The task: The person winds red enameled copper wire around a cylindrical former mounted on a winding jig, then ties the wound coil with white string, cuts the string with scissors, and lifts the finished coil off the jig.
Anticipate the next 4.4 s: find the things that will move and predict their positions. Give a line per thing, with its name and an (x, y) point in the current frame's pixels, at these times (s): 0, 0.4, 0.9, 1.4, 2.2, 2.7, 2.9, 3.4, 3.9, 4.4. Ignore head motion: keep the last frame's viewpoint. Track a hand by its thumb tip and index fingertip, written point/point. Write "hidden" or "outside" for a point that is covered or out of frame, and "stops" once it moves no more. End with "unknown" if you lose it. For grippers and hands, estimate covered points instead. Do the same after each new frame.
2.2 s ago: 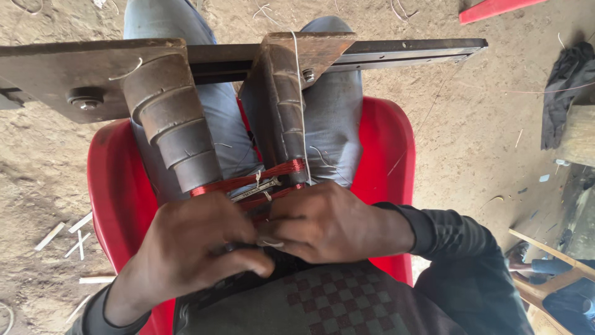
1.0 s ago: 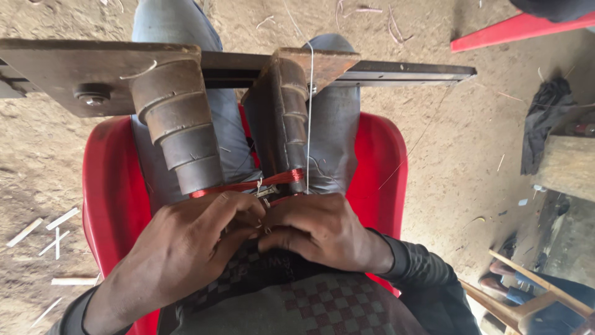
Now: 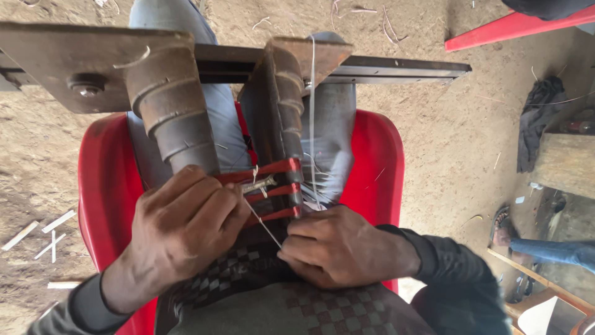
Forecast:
white string: (264, 225) (266, 225) (268, 231) (264, 240) (263, 222) (259, 222) (254, 224) (273, 223) (294, 179) (284, 180)
left hand: (245, 195)/(229, 207) (247, 193)/(241, 202) (253, 225)/(242, 225) (246, 234)/(227, 198) (243, 232)/(236, 220) (251, 240)/(251, 194) (247, 234)/(243, 218) (201, 228)/(193, 230) (243, 243)/(275, 217) (230, 230)/(233, 223)
right hand: (290, 253)/(293, 244) (311, 268)/(314, 256) (272, 233)/(269, 210) (274, 251)/(264, 232) (269, 247)/(260, 219) (265, 214)/(271, 219) (270, 217)/(278, 217) (303, 225)/(308, 218) (345, 246)/(339, 225) (344, 243)/(337, 210)

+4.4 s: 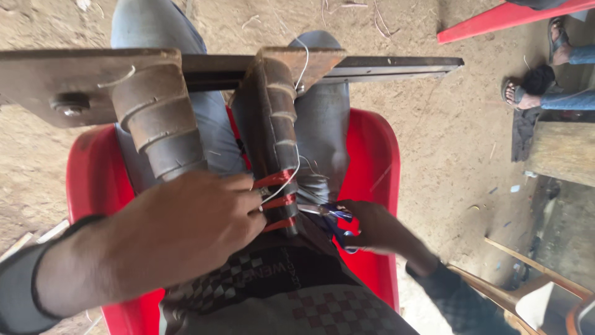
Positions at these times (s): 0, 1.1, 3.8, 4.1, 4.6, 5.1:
metal winding jig with stepped formers: (218, 110) (218, 110) (218, 110) (172, 100) (180, 109) (175, 112)
red copper wire coil: (271, 199) (271, 199) (271, 199) (198, 184) (212, 216) (221, 215)
white string: (284, 184) (301, 164) hidden (257, 70) stops
blue-handled scissors: (327, 216) (306, 224) hidden (282, 204) (316, 231) (304, 219)
left hand: (232, 237)/(235, 230) (272, 228)/(273, 208) (268, 176)/(258, 141) (216, 140)/(199, 88) (273, 194)/(259, 159) (270, 167)/(265, 163)
right hand: (345, 241)/(336, 208) (352, 249)/(331, 195) (311, 232)/(307, 212) (292, 224)/(289, 204) (324, 261)/(326, 249) (318, 249)/(306, 238)

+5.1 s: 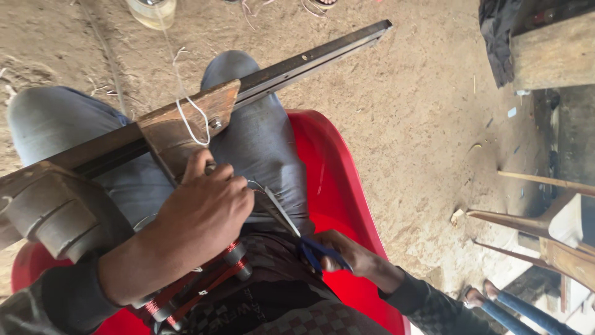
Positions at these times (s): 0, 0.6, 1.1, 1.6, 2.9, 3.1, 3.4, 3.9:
metal winding jig with stepped formers: (135, 181) (141, 182) (119, 134) (101, 126) (100, 122) (103, 119) (115, 110) (104, 107)
red copper wire coil: (197, 284) (185, 274) (96, 196) outside outside (26, 100) (60, 79) (6, 90)
blue-handled scissors: (299, 237) (292, 232) (285, 239) (275, 251) stops
small steel wrench: hidden (179, 267) hidden hidden (198, 77) (195, 91) stops
left hand: (239, 208)/(235, 204) (218, 188)/(219, 180) (70, 86)/(65, 78) outside outside outside (41, 199)/(6, 185) (84, 182)/(73, 133)
right hand: (324, 261)/(311, 251) (312, 251)/(308, 228) outside (94, 217)/(68, 150) (193, 67)/(204, 59) (188, 74)/(203, 69) (204, 65)/(211, 62) outside

